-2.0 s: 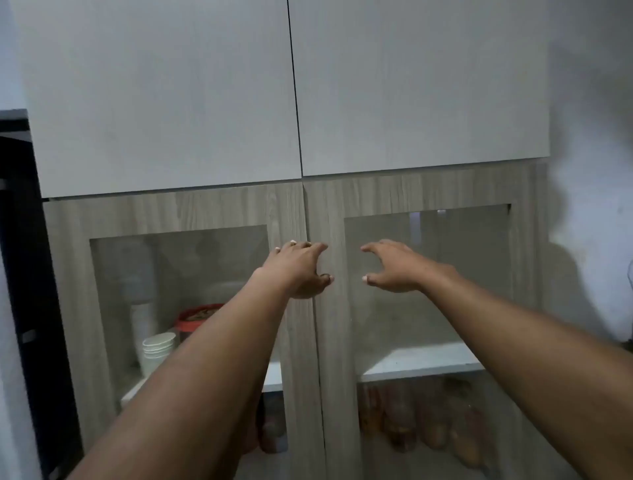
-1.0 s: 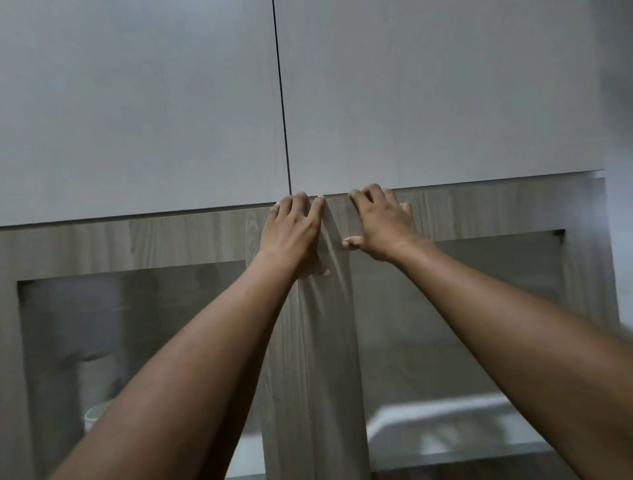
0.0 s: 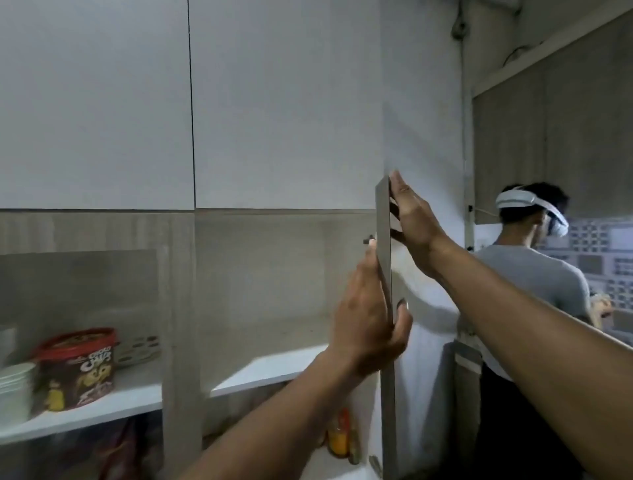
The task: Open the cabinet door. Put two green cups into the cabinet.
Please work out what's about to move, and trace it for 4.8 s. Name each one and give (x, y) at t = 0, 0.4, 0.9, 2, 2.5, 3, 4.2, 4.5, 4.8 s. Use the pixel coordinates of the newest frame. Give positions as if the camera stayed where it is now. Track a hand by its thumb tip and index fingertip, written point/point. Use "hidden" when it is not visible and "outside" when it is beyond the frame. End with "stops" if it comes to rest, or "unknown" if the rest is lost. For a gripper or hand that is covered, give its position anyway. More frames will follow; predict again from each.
wooden cabinet door with glass panel: (386, 341) (503, 386) (507, 351) (510, 397) stops
left hand: (409, 298)/(376, 237) (602, 376)/(561, 293) (625, 373)/(611, 311) (450, 394)/(438, 335) (78, 471)/(76, 401) outside outside outside outside
right hand: (392, 172)/(369, 193) (549, 240)/(584, 191) (609, 284)/outside (469, 345)/(466, 308) (123, 418)/(135, 380) outside outside outside outside

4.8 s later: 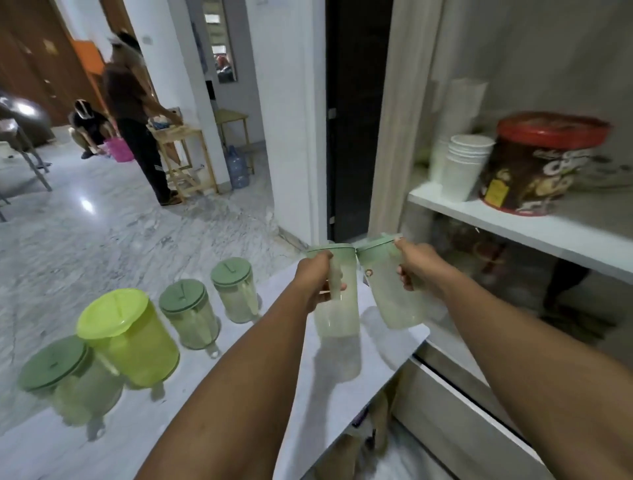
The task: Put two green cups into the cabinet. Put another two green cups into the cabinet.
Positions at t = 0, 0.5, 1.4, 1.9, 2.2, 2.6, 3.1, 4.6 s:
translucent cup with green lid: (390, 284) outside outside outside outside outside stops
translucent cup with green lid: (334, 292) outside outside outside outside stops
translucent cup with green lid: (236, 290) (236, 290) (236, 290) (236, 290) (236, 290) (236, 290) (236, 290) (442, 356)
translucent cup with green lid: (189, 314) (189, 314) (189, 314) (189, 314) (189, 314) (189, 314) (189, 314) (343, 357)
left hand: (329, 256)/(336, 267) outside outside outside outside outside (357, 211)/(361, 218) (347, 303)/(358, 323)
right hand: (397, 240)/(395, 258) outside outside outside outside outside (442, 171)/(437, 195) (454, 296)/(447, 320)

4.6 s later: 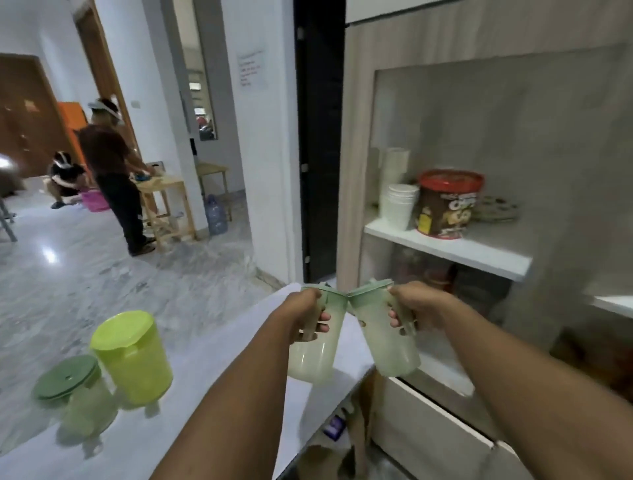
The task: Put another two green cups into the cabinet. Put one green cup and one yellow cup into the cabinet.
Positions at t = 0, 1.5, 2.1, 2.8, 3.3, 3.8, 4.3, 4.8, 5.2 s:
translucent cup with green lid: (385, 329) outside outside stops
translucent cup with green lid: (318, 335) outside outside stops
translucent cup with green lid: (76, 396) (76, 396) (76, 396) (76, 396) (76, 396) (76, 396) (74, 387) (102, 384) (176, 351)
large yellow lidded cup: (133, 357) (133, 357) (133, 357) (133, 357) (133, 357) (133, 357) (124, 345) (176, 351) (275, 349)
left hand: (318, 296)/(327, 310) outside outside outside (347, 250)/(346, 260) (79, 351)/(79, 357) (88, 385)/(72, 405) (77, 355)/(90, 364) (180, 311)/(188, 321)
right hand: (390, 288)/(387, 305) outside outside outside (395, 235)/(392, 241) (156, 311)/(171, 313) (107, 353)/(128, 359) (156, 307)/(165, 320) (282, 285)/(282, 305)

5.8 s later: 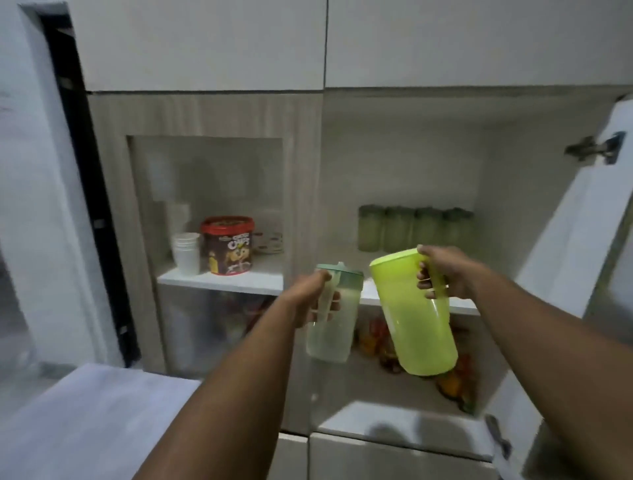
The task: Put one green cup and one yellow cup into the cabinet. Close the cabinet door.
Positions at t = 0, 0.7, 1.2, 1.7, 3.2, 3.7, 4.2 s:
wooden cabinet door with glass panel: (584, 287) (584, 287) (584, 287) (584, 287) (584, 287) (584, 287) outside
translucent cup with green lid: (334, 313) (360, 231) (340, 223) (326, 217) (338, 226) stops
large yellow lidded cup: (413, 312) (405, 235) (352, 220) (351, 211) (369, 222) stops
left hand: (330, 276)/(337, 290) (351, 221)/(358, 227) unknown
right hand: (416, 247)/(423, 266) (415, 208)/(413, 217) (355, 201)/(355, 211) (352, 194)/(348, 209) (528, 235)/(528, 234) outside unknown

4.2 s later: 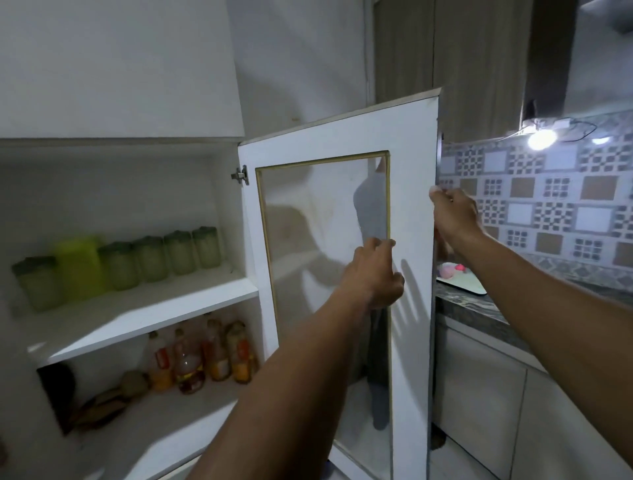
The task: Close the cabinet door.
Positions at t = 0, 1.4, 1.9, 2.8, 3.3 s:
wooden cabinet door with glass panel: (331, 292) (174, 302) (158, 289) (137, 286) (137, 286)
left hand: (400, 273)/(390, 238) (0, 301)/outside outside (27, 300)/(3, 251) outside
right hand: (434, 187)/(431, 194) (48, 290)/(52, 254) (34, 289)/(20, 245) (50, 282)/(34, 244) (37, 289)/(33, 254)

